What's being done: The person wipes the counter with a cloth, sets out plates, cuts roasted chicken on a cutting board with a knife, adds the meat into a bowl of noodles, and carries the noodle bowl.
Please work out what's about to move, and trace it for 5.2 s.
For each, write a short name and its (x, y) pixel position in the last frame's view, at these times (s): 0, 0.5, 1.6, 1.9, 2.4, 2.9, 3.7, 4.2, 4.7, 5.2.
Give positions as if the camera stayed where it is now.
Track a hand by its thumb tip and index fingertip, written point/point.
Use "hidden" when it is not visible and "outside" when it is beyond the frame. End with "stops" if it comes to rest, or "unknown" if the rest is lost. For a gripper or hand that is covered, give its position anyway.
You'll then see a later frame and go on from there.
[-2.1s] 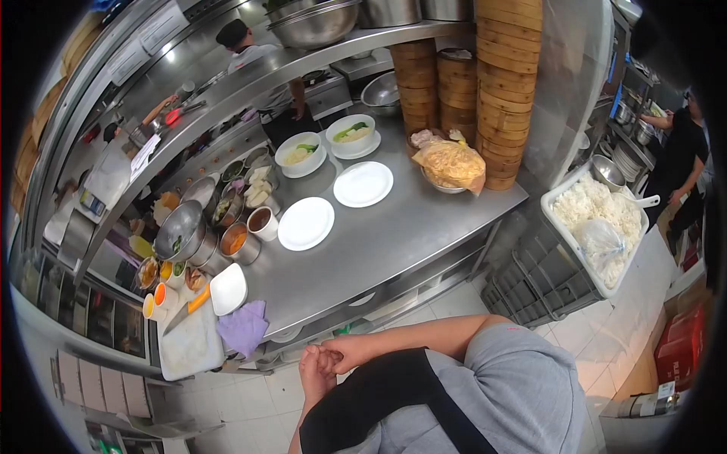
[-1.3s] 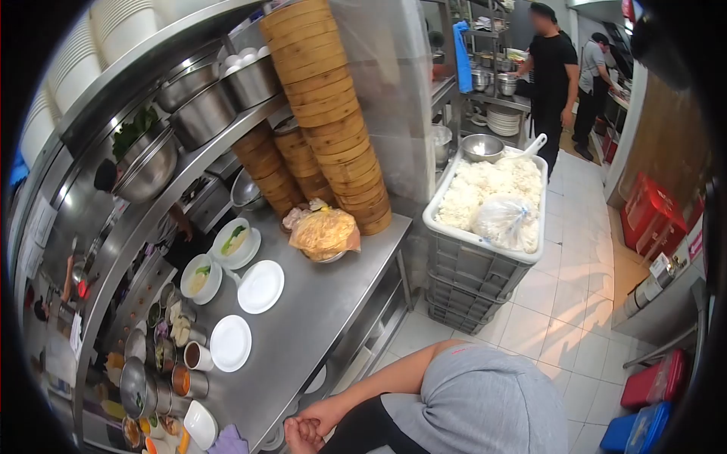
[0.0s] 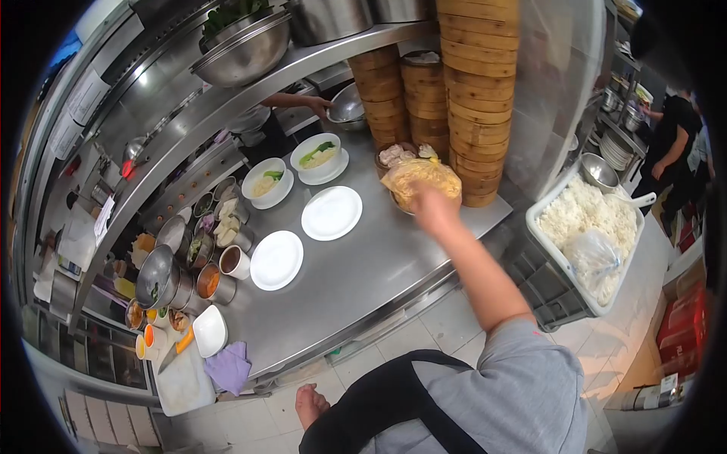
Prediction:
knotted plastic bag of yellow food: (420, 182) (419, 188) (444, 232) (441, 230) (450, 220) stops
steel bowl of plastic-wrapped food: (407, 204) (407, 204) (407, 204) (407, 204) (417, 186) (395, 197) (362, 253) (367, 246) (384, 217) (367, 231)
steel mixing bowl: (346, 104) (346, 104) (346, 104) (346, 104) (346, 104) (346, 104) (346, 104) (346, 104) (346, 104) (334, 116)
left hand: (306, 382)/(312, 384) (309, 374)/(315, 376) (331, 341)/(335, 343) (325, 350)/(325, 348) (325, 357)/(323, 353) (339, 348)/(338, 346) (334, 354)/(338, 357) (341, 369)/(344, 365) (326, 341)/(317, 333) (278, 330)/(263, 321)
right hand: (417, 198)/(414, 186) (433, 159)/(434, 153) (460, 206)/(444, 194) (459, 194)/(437, 186) (415, 210)/(413, 207) (389, 223)/(389, 220) (340, 291)/(336, 285) (357, 284)/(353, 280) (359, 246)/(360, 244) (341, 110)/(343, 113)

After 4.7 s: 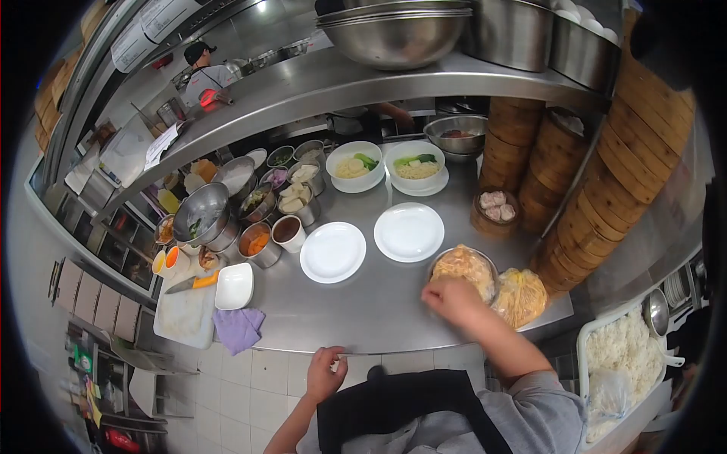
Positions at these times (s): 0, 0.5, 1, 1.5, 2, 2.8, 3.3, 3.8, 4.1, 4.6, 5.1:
steel bowl of plastic-wrapped food: (463, 275) (445, 283) stops
steel mixing bowl: (458, 134) (449, 131) (452, 134) (384, 102) (156, 286) (134, 280) (234, 177) (444, 127) (457, 127) stops
roasted chicken leg: (457, 134) (448, 133) (413, 120) (382, 109) (168, 293) (173, 317) (178, 308) stops
left hand: (345, 359)/(341, 348) (304, 324)/(293, 309) (304, 326)/(301, 314) (299, 327)/(295, 316) (260, 357)/(254, 350) (187, 333)/(168, 324) (189, 331)/(169, 325) (246, 319)/(230, 307) (248, 325)/(231, 317) (241, 332)/(232, 322) (160, 310)/(159, 307)
right hand: (426, 294)/(427, 290) (462, 128)/(463, 132) (467, 118)/(469, 121) (430, 99)/(428, 99) (181, 249)/(184, 246) (146, 260)/(149, 255) (283, 169)/(285, 167) (458, 131)/(463, 129) (460, 125)/(460, 127) (318, 153)/(314, 153) (226, 331)/(230, 328)

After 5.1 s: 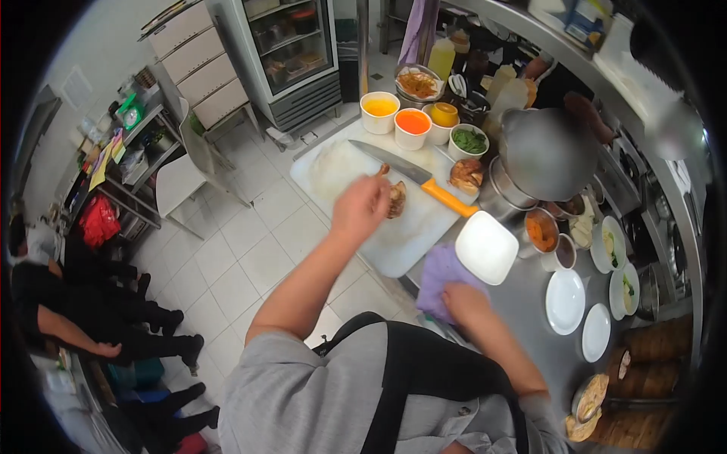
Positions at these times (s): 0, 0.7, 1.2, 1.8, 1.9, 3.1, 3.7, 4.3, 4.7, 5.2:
roasted chicken leg: (393, 197) (383, 204) (377, 189) (377, 189) (377, 189) (366, 181) (387, 188) (388, 183) (388, 183) (381, 188)
large knife with orange handle: (416, 176) (411, 173) (439, 189) (392, 235) (388, 236) (386, 250) (403, 269) (426, 280) (447, 294) (475, 270)
small chicken scrap: hidden hidden hidden (358, 205) (358, 205) (362, 203) (362, 216) (361, 228) (503, 144) (535, 169)
left hand: (385, 192)/(385, 184) (383, 171)/(377, 161) (353, 199)/(343, 172) (339, 209)/(340, 199) (338, 205)/(339, 194) (345, 206)/(348, 190) (365, 213)/(363, 199) (364, 230)/(365, 216) (518, 156)/(524, 128) (352, 190)/(340, 177)
right hand: (442, 287)/(446, 286) (437, 199)/(428, 179) (477, 224)/(468, 203) (431, 292)/(420, 260) (426, 293)/(414, 260) (408, 294)/(407, 255) (428, 309)/(422, 270) (455, 316)/(446, 280) (471, 333)/(464, 299) (484, 319)/(491, 283)

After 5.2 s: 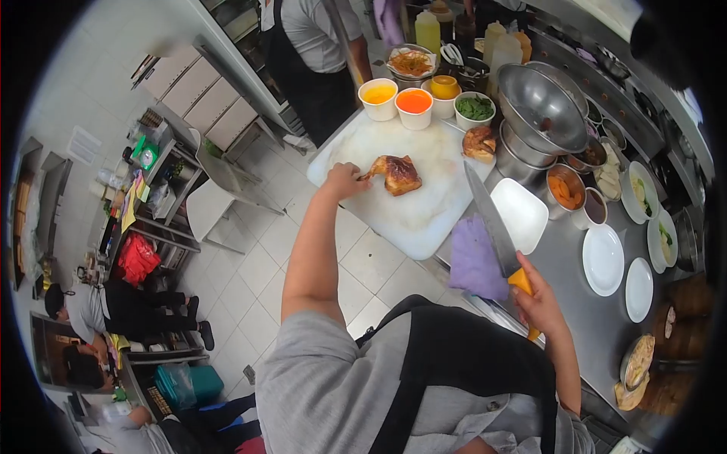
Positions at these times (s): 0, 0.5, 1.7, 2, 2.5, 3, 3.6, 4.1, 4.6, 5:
roasted chicken leg: (395, 174) (403, 185) (401, 185) (399, 188) stops
large knife with orange handle: (500, 241) (431, 174) (388, 94) (394, 161) (396, 162) (398, 175) (394, 171) (375, 175) (368, 186) (417, 180)
left hand: (368, 180)/(355, 170) (408, 233)/(397, 227) (393, 222)/(389, 216) (396, 220)/(389, 218) (416, 104)/(408, 79) (418, 133)/(418, 98) (409, 124)/(400, 88) (397, 238)/(383, 226) (400, 236)/(391, 227) (410, 234)/(394, 218)
right hand: (516, 290)/(518, 251) (457, 238)/(453, 197) (399, 171)/(398, 125) (415, 204)/(411, 167) (416, 215)/(412, 180) (416, 203)/(411, 170) (416, 213)/(407, 182) (411, 218)/(400, 186) (408, 217)/(391, 190) (445, 218)/(439, 186)

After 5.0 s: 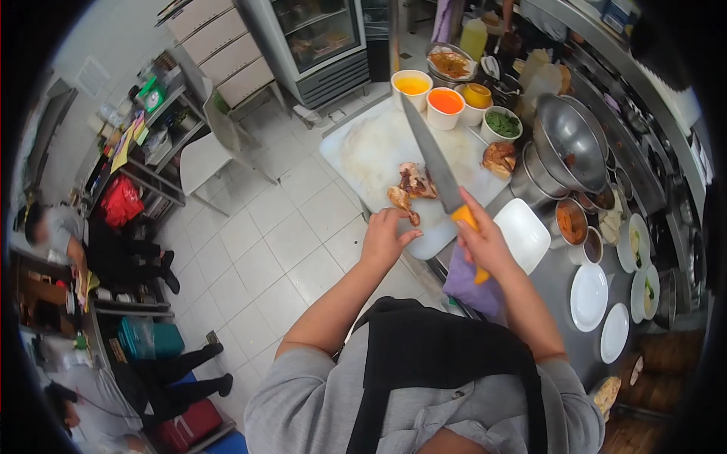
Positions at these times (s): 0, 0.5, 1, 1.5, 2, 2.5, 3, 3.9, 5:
roasted chicken leg: (411, 186) (417, 180) (424, 175) (425, 171) (422, 167) (412, 163) (423, 156) (666, 315) (661, 311)
large knife with orange handle: (441, 179) (472, 233) (475, 248) (481, 254) (477, 244) (467, 235) (459, 230) (649, 364) (635, 392)
cut piece of roasted chicken: (435, 179) (435, 179) (437, 177) (439, 176) (432, 169) (425, 170) (430, 164) (654, 331) (633, 341)
left hand: (418, 232)/(405, 212) (427, 206)/(393, 162) (436, 199)/(407, 149) (431, 191)/(407, 135) (444, 181)/(400, 142) (434, 178)/(391, 144) (429, 165)/(400, 141) (666, 325)/(673, 291) (612, 345)/(622, 339)
right hand: (461, 224)/(460, 191) (479, 264)/(483, 238) (490, 277)/(487, 251) (499, 286)/(494, 258) (496, 265)/(487, 241) (482, 253)/(473, 229) (466, 254)/(463, 220) (646, 380)/(652, 361) (620, 421)/(632, 403)

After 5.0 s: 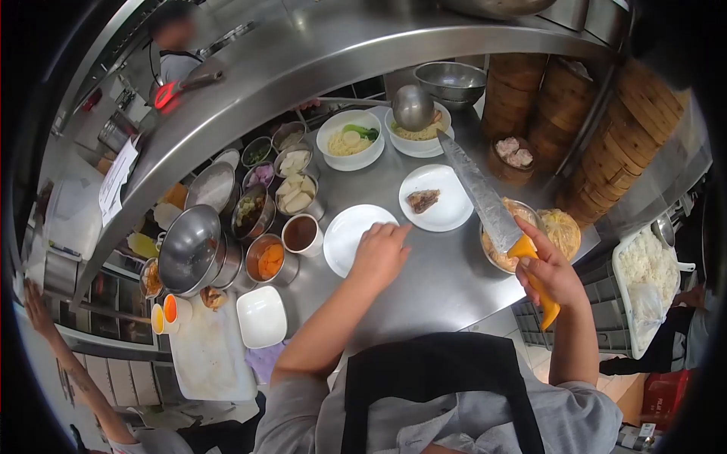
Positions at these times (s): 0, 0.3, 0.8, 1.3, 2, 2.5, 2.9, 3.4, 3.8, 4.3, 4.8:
large knife with orange handle: (495, 218) (518, 211) (528, 192) (515, 182) (536, 198) (538, 196) (536, 194) (535, 195) (535, 189) (416, 267) (248, 365)
cut piece of roasted chicken: (423, 201) (434, 195) (425, 133) (431, 131) (432, 135) (432, 135) (432, 135) (432, 135) (432, 135) hidden hidden
left hand: (405, 246)/(408, 225) (428, 208)/(427, 184) (420, 125)/(426, 125) (413, 114)/(408, 109) (434, 118)/(426, 111) (420, 116)/(419, 113) (432, 112)/(420, 115) (431, 109)/(432, 103) (417, 122)/(413, 120) (306, 306)/(293, 296) (306, 363)/(286, 345)
right hand: (525, 261)/(515, 221) (544, 257)/(537, 220) (549, 229)/(544, 199) (538, 221)/(532, 190) (550, 243)/(551, 212) (552, 242)/(553, 211) (550, 237)/(551, 209) (549, 240)/(551, 210) (552, 234)/(550, 201) (475, 298)/(453, 263) (286, 382)/(261, 356)

